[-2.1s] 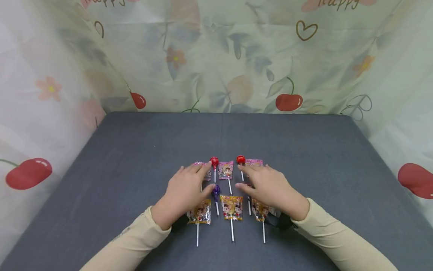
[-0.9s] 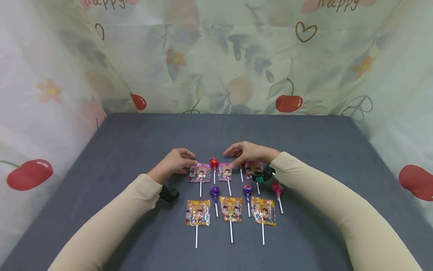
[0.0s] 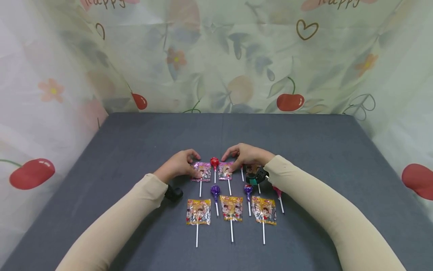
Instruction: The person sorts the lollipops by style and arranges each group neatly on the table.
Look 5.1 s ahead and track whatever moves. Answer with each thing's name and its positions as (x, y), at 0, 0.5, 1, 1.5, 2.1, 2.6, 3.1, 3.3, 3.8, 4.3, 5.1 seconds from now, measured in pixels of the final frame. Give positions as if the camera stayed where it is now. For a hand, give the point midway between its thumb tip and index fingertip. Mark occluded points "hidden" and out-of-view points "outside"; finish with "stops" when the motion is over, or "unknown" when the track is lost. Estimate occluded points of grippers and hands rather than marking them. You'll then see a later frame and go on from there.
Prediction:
flat lollipop in pink wrapper: (201, 172) (201, 171) (198, 168) (193, 132) (202, 137) stops
left hand: (202, 166) (201, 169) (197, 166) (194, 131) (198, 135) (200, 140) (199, 141) stops

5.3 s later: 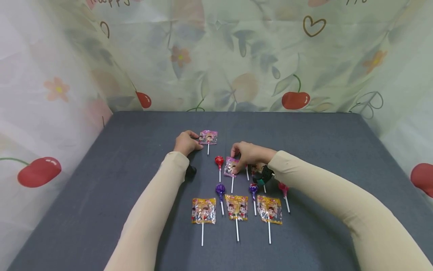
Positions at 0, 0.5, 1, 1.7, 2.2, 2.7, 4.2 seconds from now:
flat lollipop in pink wrapper: (232, 167) (230, 161) (230, 134) (223, 124) (224, 138) stops
right hand: (233, 163) (232, 156) (229, 130) (224, 119) (224, 132) stops

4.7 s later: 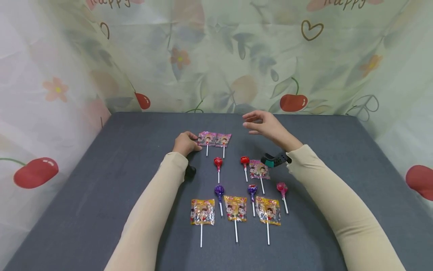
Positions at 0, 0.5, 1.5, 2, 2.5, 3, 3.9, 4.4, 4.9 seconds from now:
flat lollipop in pink wrapper: (259, 170) (259, 170) (260, 166) (266, 158) (258, 138) (240, 125) (239, 139) stops
right hand: (242, 122) (255, 158) (258, 163) (262, 153) (256, 133) (240, 122) (240, 135) stops

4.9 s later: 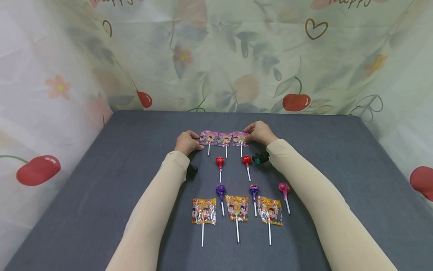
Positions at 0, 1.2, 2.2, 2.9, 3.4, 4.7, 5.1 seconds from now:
flat lollipop in orange wrapper: (270, 211) (270, 211) (270, 211) (270, 211) (271, 207) (265, 159) (263, 125)
right hand: (243, 136) (248, 134) (262, 202) (262, 203) (262, 200) (260, 151) (261, 118)

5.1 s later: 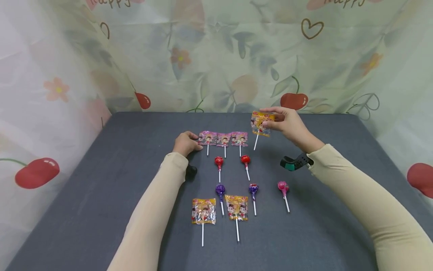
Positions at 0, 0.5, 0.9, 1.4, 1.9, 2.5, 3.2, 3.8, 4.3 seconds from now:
flat lollipop in orange wrapper: (261, 124) (256, 125) (256, 135) stops
right hand: (259, 118) (256, 120) (254, 130) (255, 133) (255, 133) (257, 133) (257, 132) (256, 130) (248, 125)

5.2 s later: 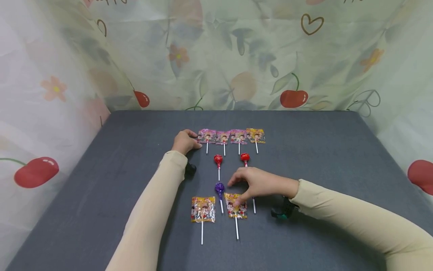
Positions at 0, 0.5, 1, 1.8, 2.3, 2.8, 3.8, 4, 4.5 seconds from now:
flat lollipop in orange wrapper: (236, 206) (236, 206) (236, 205) (236, 200) (236, 198) (240, 173) (269, 126) (270, 128) (273, 132)
right hand: (231, 193) (229, 196) (231, 199) (230, 193) (228, 192) (236, 167) (267, 120) (269, 122) (272, 126)

